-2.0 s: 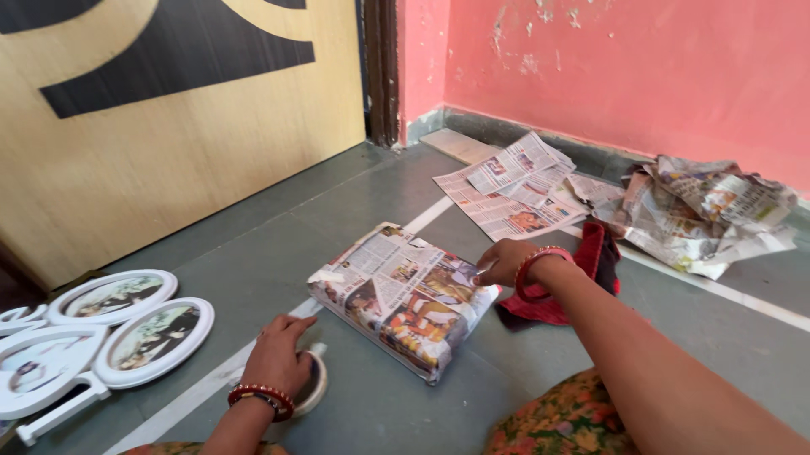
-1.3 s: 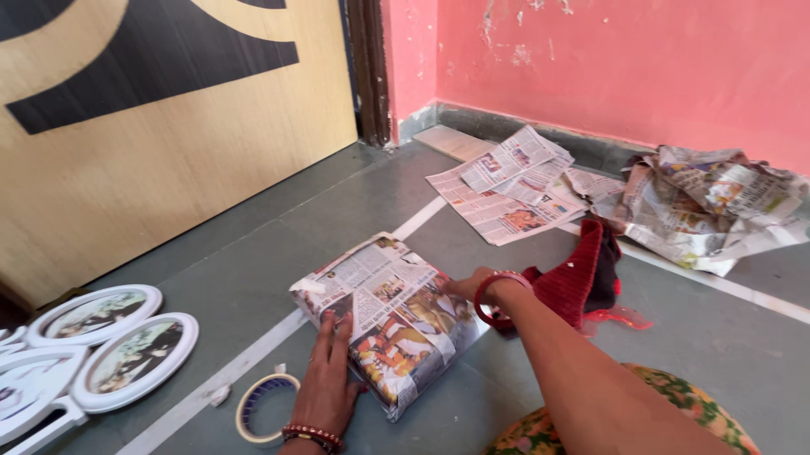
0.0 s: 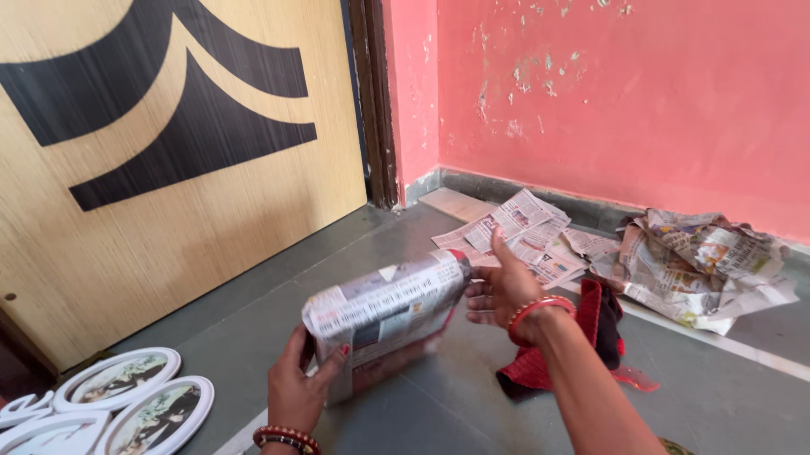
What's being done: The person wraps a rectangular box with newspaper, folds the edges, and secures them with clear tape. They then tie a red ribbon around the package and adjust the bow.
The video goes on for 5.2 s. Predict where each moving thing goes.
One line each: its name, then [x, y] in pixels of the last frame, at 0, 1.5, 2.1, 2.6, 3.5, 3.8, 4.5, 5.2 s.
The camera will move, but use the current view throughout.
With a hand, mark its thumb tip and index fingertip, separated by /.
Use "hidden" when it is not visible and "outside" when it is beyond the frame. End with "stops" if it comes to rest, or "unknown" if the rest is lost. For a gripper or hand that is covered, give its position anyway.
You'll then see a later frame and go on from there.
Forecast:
newspaper-wrapped box: [386, 322] [357, 362] [370, 383] [390, 382] [382, 391] stops
red ribbon: [635, 379] [635, 379] [635, 379] [635, 379] [635, 379] [635, 379] [609, 380] [375, 370]
left hand: [343, 349]/[319, 324] [302, 374]/[316, 389] [294, 360]/[325, 374] [330, 380]/[345, 368] [418, 348]/[408, 325] [562, 356]/[536, 358] [527, 352]/[522, 336] [355, 379]/[369, 378]
right hand: [499, 232]/[466, 281] [443, 338]/[465, 333] [427, 357]/[432, 376] [444, 370]/[442, 383] [543, 340]/[535, 330] [655, 383]/[637, 369] [606, 379]/[596, 369] [407, 359]/[391, 343]

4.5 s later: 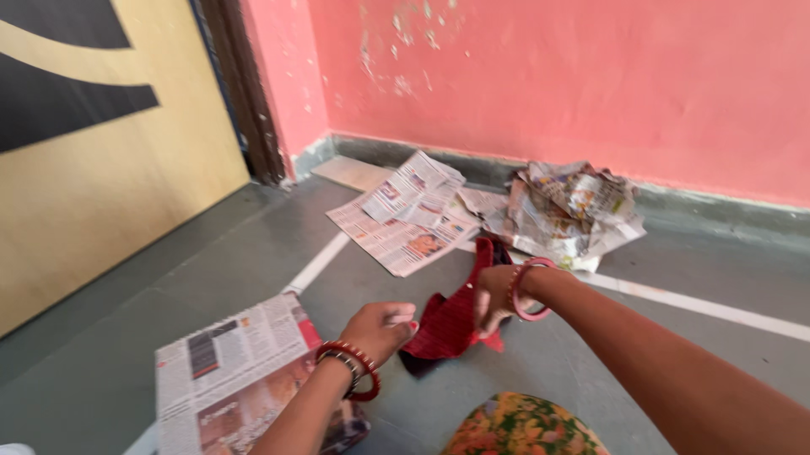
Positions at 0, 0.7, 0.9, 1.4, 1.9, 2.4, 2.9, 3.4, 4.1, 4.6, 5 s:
red ribbon: [489, 339] [238, 383] [223, 374] [196, 400] [213, 389] [195, 351] [231, 327] [247, 337] [241, 337] [259, 344] [261, 324]
left hand: [410, 327]/[408, 309] [212, 400]/[235, 393] [177, 398]/[198, 398] [161, 382]/[192, 366] [189, 388]/[212, 386] [160, 367]/[188, 359] [126, 368]/[151, 368] [248, 367]/[266, 341] [217, 359]/[200, 326] [215, 391]/[230, 414] [202, 374]/[192, 349]
right hand: [485, 339]/[478, 330] [270, 365]/[252, 349] [265, 357]/[256, 350] [239, 367]/[231, 370] [227, 364]/[234, 360] [215, 313]/[216, 318] [273, 297]/[275, 298] [263, 326]/[253, 308] [265, 325]/[254, 302] [308, 283]/[308, 251] [276, 307]/[270, 272]

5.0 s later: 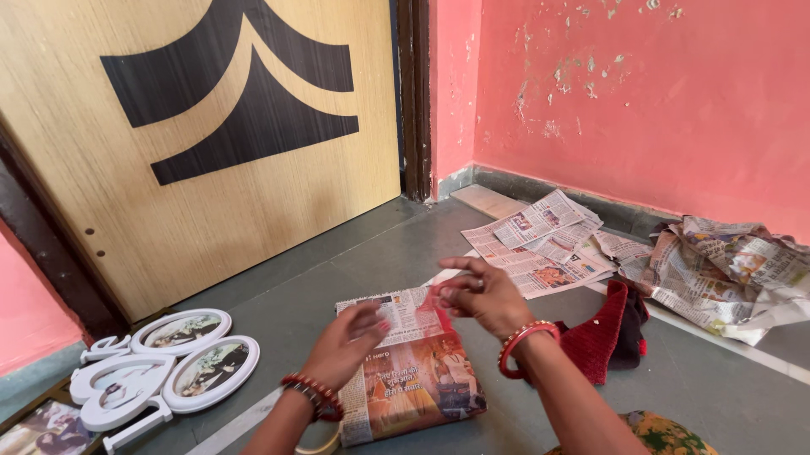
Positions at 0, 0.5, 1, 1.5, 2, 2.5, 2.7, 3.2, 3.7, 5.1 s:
red ribbon: [430, 303] [429, 315] [395, 328] [378, 338] [388, 332] [389, 336] [378, 338] [375, 346] [382, 343] [386, 337]
left hand: [384, 329]/[374, 311] [410, 337]/[417, 359] [381, 335]/[391, 359] [360, 336]/[371, 356] [372, 343]/[376, 370] [364, 345]/[366, 368] [366, 343]/[366, 367] [362, 342]/[366, 366] [352, 344]/[356, 371] [384, 353]/[389, 372]
right hand: [447, 292]/[443, 266] [462, 290]/[455, 273] [411, 308]/[401, 292] [392, 332]/[397, 335] [405, 325]/[406, 329] [406, 335]/[393, 302] [381, 343]/[374, 306] [377, 353]/[372, 353] [392, 346]/[390, 347] [404, 307]/[397, 326]

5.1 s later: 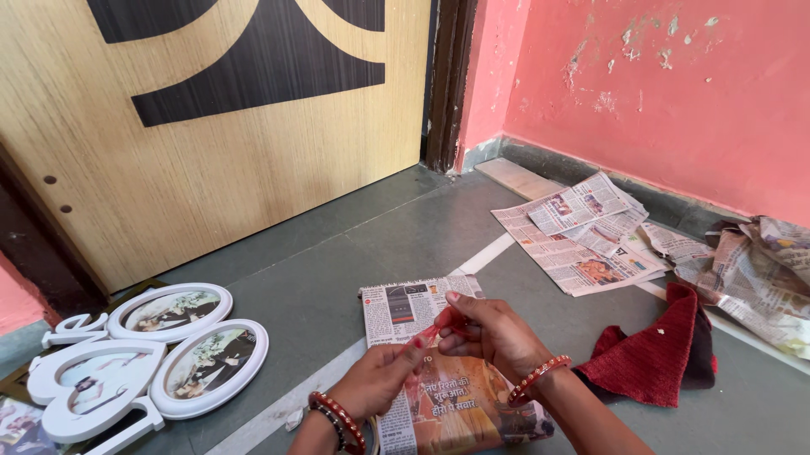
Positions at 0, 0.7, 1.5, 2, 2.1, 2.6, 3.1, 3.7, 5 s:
red ribbon: [428, 335] [414, 326] [398, 336] [408, 340] [404, 336] [405, 340] [401, 344] [388, 335] [414, 337]
left hand: [422, 353]/[426, 375] [382, 326]/[398, 341] [387, 347]/[406, 335] [405, 351]/[424, 369] [405, 349]/[424, 367] [415, 356]/[426, 359] [414, 353]/[418, 357] [397, 339]/[402, 322] [411, 340]/[413, 317]
right hand: [455, 303]/[444, 324] [439, 329]/[440, 326] [423, 346]/[399, 336] [409, 338]/[399, 339] [410, 335]/[400, 338] [410, 329]/[406, 333] [408, 323]/[412, 330] [411, 312]/[414, 312] [421, 319]/[421, 327]

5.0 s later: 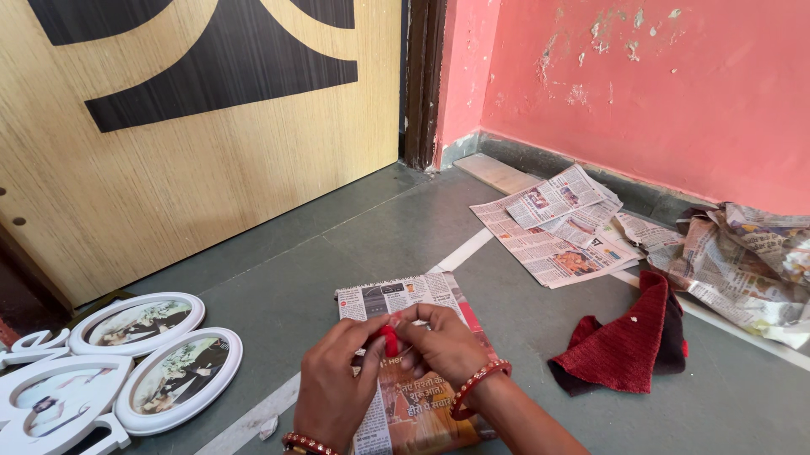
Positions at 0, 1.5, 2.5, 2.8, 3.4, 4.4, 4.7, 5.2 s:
red ribbon: [389, 337] [381, 330] [390, 323] [386, 329] [384, 339] [385, 329] [390, 331] [408, 336]
left hand: [384, 341]/[386, 318] [370, 340]/[378, 335] [356, 328]/[364, 312] [373, 337]/[378, 320] [334, 322]/[359, 324] [371, 350]/[386, 346] [377, 357]/[377, 328] [383, 357]/[365, 324]
right hand: [396, 319]/[397, 327] [393, 332]/[382, 319] [405, 320]/[396, 313] [401, 325]/[393, 317] [404, 325]/[395, 319] [401, 321]/[398, 327] [387, 357]/[386, 340] [397, 353]/[392, 343]

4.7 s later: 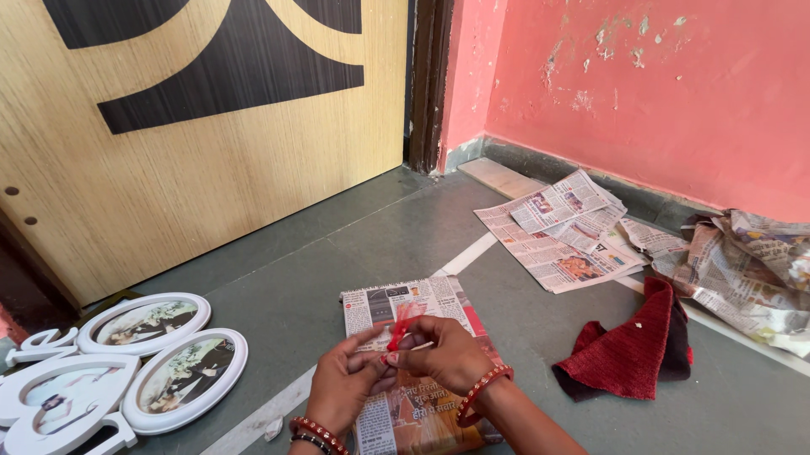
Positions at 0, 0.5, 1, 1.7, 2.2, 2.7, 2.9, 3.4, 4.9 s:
red ribbon: [397, 334] [414, 338] [404, 333] [411, 338] [411, 341] [399, 342] [388, 339] [385, 343] [393, 350]
left hand: [384, 359]/[384, 329] [390, 359]/[372, 325] [384, 357]/[372, 328] [394, 364]/[382, 325] [391, 354]/[390, 325] [397, 347]/[398, 345] [384, 341]/[390, 337] [377, 339]/[384, 337] [380, 349]/[384, 342]
right hand: [394, 359]/[393, 342] [404, 355]/[399, 345] [417, 339]/[414, 336] [442, 313]/[438, 304] [419, 328]/[422, 308] [401, 348]/[402, 319] [394, 354]/[394, 317] [412, 327]/[411, 326] [404, 347]/[404, 350]

